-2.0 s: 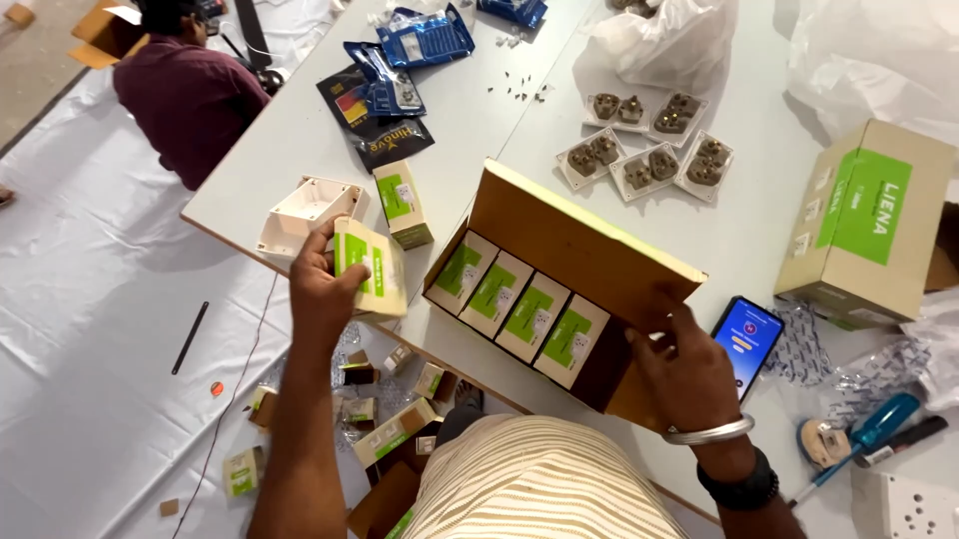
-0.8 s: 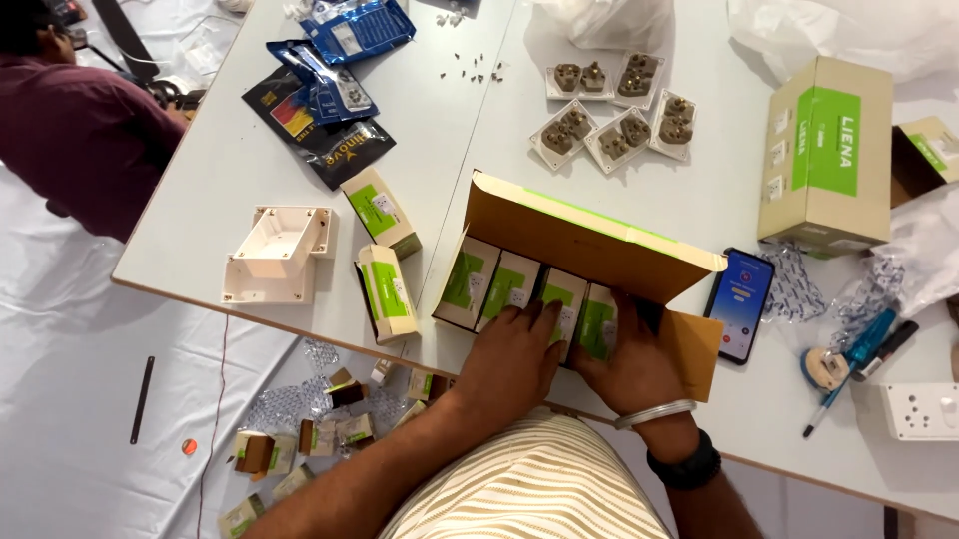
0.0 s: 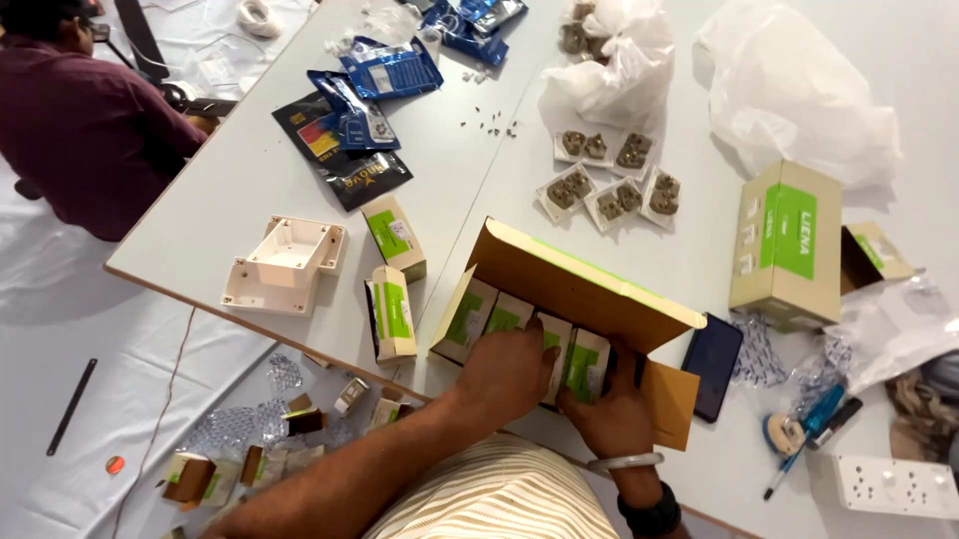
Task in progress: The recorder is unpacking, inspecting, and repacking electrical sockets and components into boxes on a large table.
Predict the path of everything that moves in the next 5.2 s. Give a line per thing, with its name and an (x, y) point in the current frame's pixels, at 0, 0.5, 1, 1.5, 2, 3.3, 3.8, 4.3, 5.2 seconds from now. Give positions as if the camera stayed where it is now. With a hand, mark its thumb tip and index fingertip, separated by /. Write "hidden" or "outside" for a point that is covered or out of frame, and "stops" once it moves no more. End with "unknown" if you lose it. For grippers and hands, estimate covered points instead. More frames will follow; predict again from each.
large open green-and-tan carton: (560, 329) (558, 328) (551, 308) (551, 308) (551, 308) (643, 203) (807, 200) (819, 217) (819, 217)
pair of small green-and-tan boxes: (569, 361) (565, 348) (585, 325) (584, 357) (583, 377) (775, 449) (706, 432) (651, 418) (465, 211)
left hand: (554, 354)/(533, 338) (551, 381)/(543, 342) (580, 386)/(599, 355) (581, 452)/(617, 439) (591, 479)/(621, 436) (687, 299)/(683, 291) (827, 266)/(834, 258) (678, 345)/(680, 324) (498, 365)/(491, 368)
right hand: (563, 391)/(616, 335) (562, 374)/(607, 327) (630, 356)/(645, 316) (654, 390)/(603, 363) (652, 420)/(592, 385) (836, 504)/(791, 449) unknown

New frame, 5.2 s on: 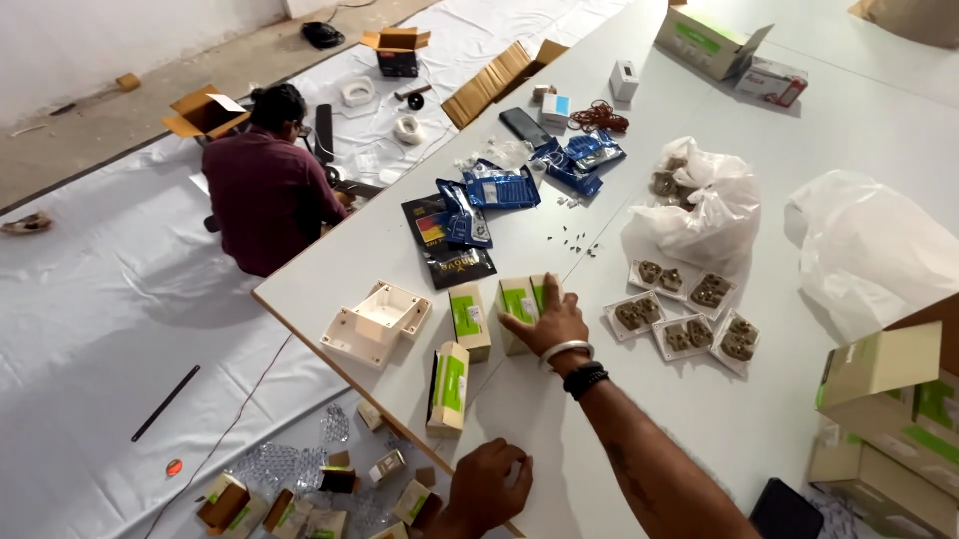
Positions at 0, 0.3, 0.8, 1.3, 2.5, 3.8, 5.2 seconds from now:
small green-and-tan socket box: (448, 389) (448, 389) (448, 389) (448, 389) (581, 510) (626, 495) (630, 499)
left hand: (528, 463)/(521, 464) (529, 466)/(522, 467) (533, 488)/(522, 488) (536, 496)/(530, 493) outside/(564, 485) (603, 489)/(607, 443) (621, 536)/(614, 475)
right hand: (501, 320)/(552, 274) (539, 314)/(578, 292) (617, 501)/(607, 508) (595, 486)/(597, 532) (652, 506)/(639, 507) (667, 520)/(660, 521) (648, 486)/(667, 468)

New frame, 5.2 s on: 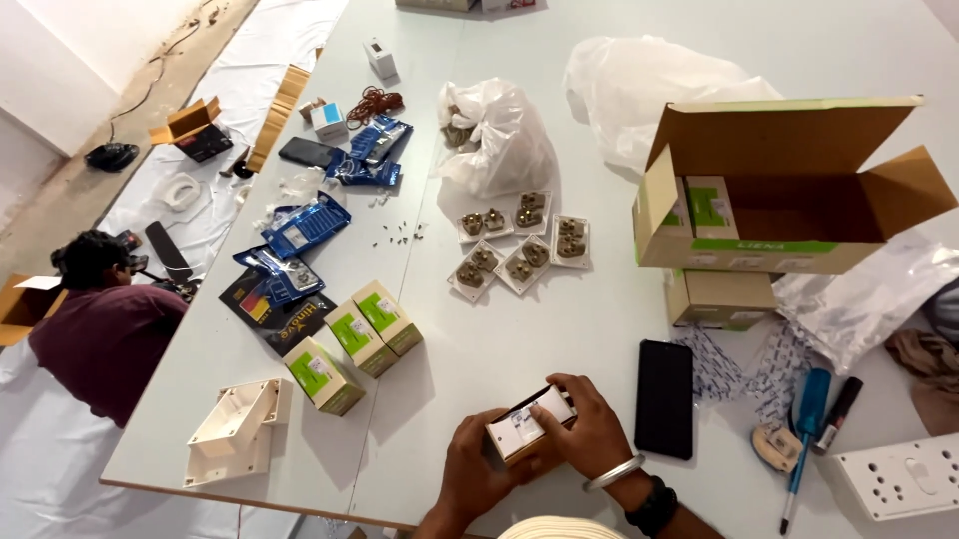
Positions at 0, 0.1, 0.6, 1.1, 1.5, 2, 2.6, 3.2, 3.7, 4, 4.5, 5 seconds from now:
small green-and-tan socket box: (530, 428) (531, 430) (548, 433) (538, 431) (522, 435) (522, 437) (517, 443) (516, 442) (509, 446) (516, 443) (473, 417) (398, 397)
white switch socket unit: (527, 424) (526, 422) (545, 413) (533, 418) (516, 425) (510, 439) (517, 438) (517, 435) (510, 438) (514, 431) (551, 373) (550, 402)
clear blue-printed plastic wrapper: (527, 424) (526, 422) (546, 410) (533, 413) (516, 422) (510, 436) (516, 436) (517, 434) (510, 436) (513, 428) (551, 367) (552, 396)
left hand: (535, 465)/(509, 417) (537, 468)/(499, 403) (540, 472)/(523, 439) (518, 471)/(484, 449) (511, 471)/(482, 451) (522, 478)/(486, 422) (522, 462)/(489, 425) (522, 459)/(489, 424) (507, 450)/(485, 422) (522, 459)/(464, 403) (478, 448)/(440, 419) (386, 426)/(320, 429)
right hand: (535, 409)/(550, 382) (537, 409)/(550, 380) (580, 373)/(576, 373) (575, 374)/(577, 380) (538, 405)/(537, 397) (517, 446)/(520, 413) (538, 433)/(539, 420) (532, 418)/(534, 409) (515, 424)/(519, 416) (522, 412)/(527, 408) (604, 360)/(608, 359) (602, 389)/(603, 389)

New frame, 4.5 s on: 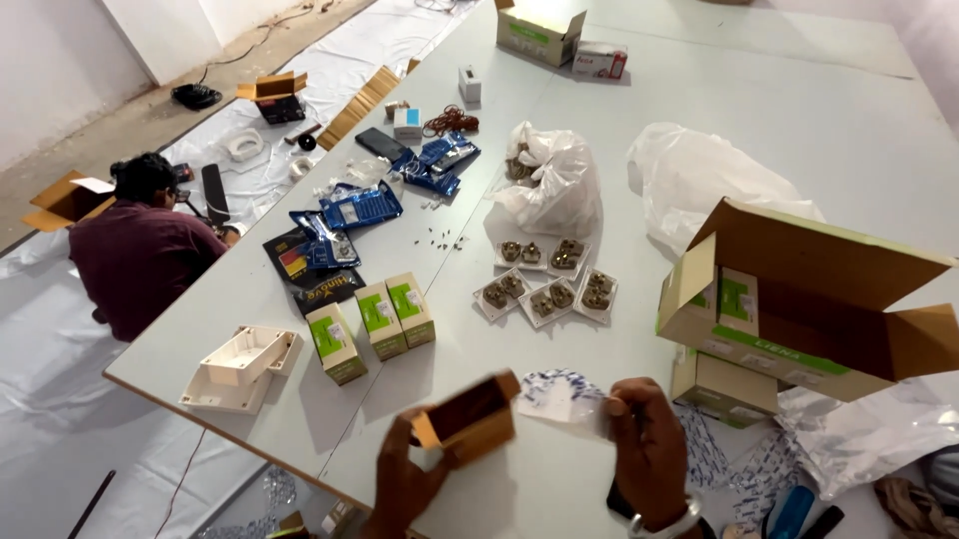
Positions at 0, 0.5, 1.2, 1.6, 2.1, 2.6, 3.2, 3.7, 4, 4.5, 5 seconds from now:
small green-and-tan socket box: (468, 419) (404, 375) stops
white switch socket unit: (559, 398) (547, 425) (516, 463) (516, 466) (516, 457) (518, 465) (519, 493) (519, 496) (530, 456) (545, 448) (535, 407)
clear blue-printed plastic wrapper: (560, 392) (550, 421) (525, 456) (525, 459) (520, 446) (524, 456) (527, 485) (525, 492) (529, 457) (456, 398) (336, 394)
left hand: (462, 451)/(434, 412) (386, 402)/(328, 384) (519, 453)/(523, 432) (522, 461)/(521, 437) (531, 469)/(522, 430) (521, 466)/(519, 421) (532, 496)/(528, 462) (526, 482)/(519, 449) (494, 431)/(495, 429) (403, 370)/(408, 380) (272, 363)/(287, 386)
right hand: (612, 400)/(615, 401) (600, 428)/(600, 429) (551, 441)/(544, 419) (561, 445)/(549, 434) (537, 456)/(542, 437) (560, 451)/(551, 460) (546, 486)/(544, 457) (547, 503)/(545, 491) (558, 476)/(558, 483) (579, 467)/(573, 465) (543, 450)/(571, 424)

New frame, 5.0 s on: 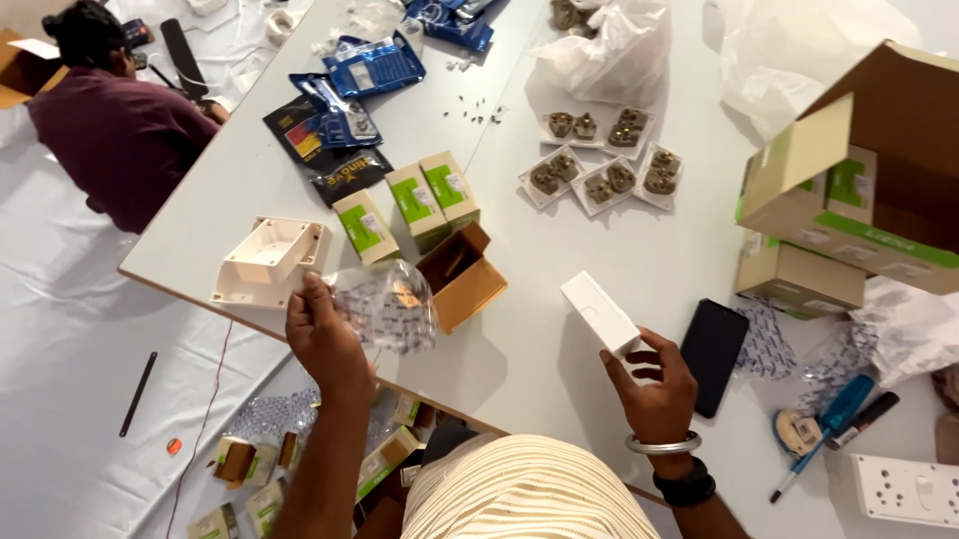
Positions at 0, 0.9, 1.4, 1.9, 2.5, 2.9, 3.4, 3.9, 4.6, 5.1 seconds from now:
small green-and-tan socket box: (458, 277) (458, 277) (458, 266) (420, 303) (410, 328) stops
small green-and-tan socket box: (366, 228) (366, 228) (366, 228) (366, 228) (375, 217) (374, 224) (439, 195) (606, 356) (593, 366) (576, 352)
white switch socket unit: (599, 313) (574, 315) (572, 318) (579, 315) (580, 316) (591, 306) stops
clear blue-printed plastic wrapper: (384, 307) (281, 386) hidden hidden hidden hidden hidden hidden hidden hidden
left hand: (310, 278)/(331, 301) (327, 340)/(329, 325) (479, 306)/(469, 270) (434, 328)/(433, 308) (430, 230)/(357, 188) (403, 233)/(350, 208) (429, 206)/(391, 156) (608, 393)/(580, 328) (601, 392)/(566, 324) (582, 384)/(547, 309)
right hand: (605, 354)/(635, 329) (581, 362)/(592, 340) (577, 364)/(586, 338) (584, 365)/(589, 337) (560, 363)/(586, 336) (575, 350)/(599, 328) (592, 345)/(605, 342) (601, 345)/(590, 324) (610, 355)/(584, 331) (589, 354)/(600, 319)

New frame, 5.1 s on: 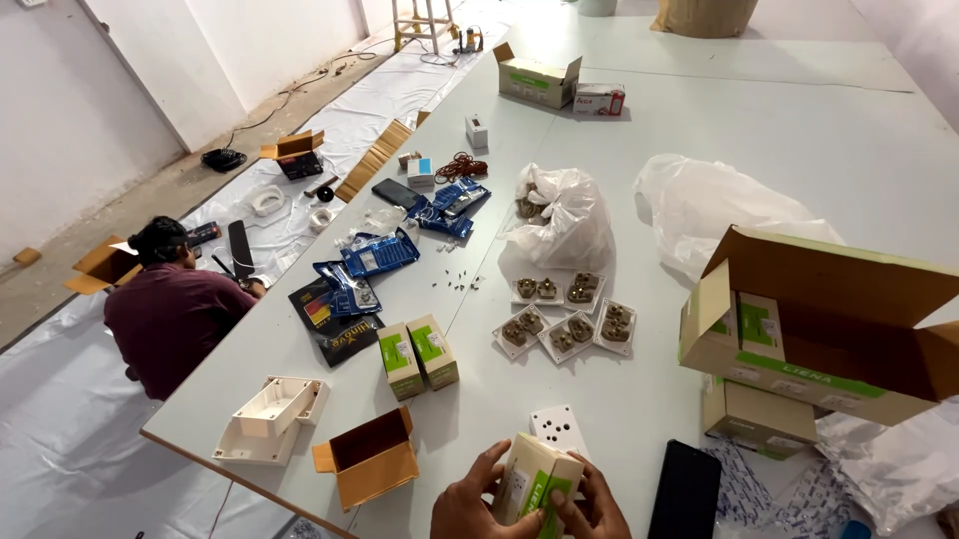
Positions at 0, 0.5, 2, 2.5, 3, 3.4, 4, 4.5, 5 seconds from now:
small green-and-tan socket box: (539, 485) (541, 496) (529, 493) (523, 467) (521, 467) (519, 467) (509, 486) (544, 517) (558, 478)
left hand: (536, 514)/(506, 439) (551, 516)/(519, 450) (488, 468)/(527, 468) (474, 455)/(500, 453) (474, 452)/(501, 453) (473, 447)/(497, 456) (482, 461)/(505, 467) (511, 481)/(537, 502) (572, 534)/(512, 425)
right hand: (559, 489)/(571, 453) (566, 515)/(575, 459) (567, 488)/(572, 464) (571, 494)/(577, 474) (534, 525)/(544, 491) (539, 528)/(558, 512) (535, 487)/(555, 433) (566, 434)/(580, 401) (611, 465)/(559, 465)

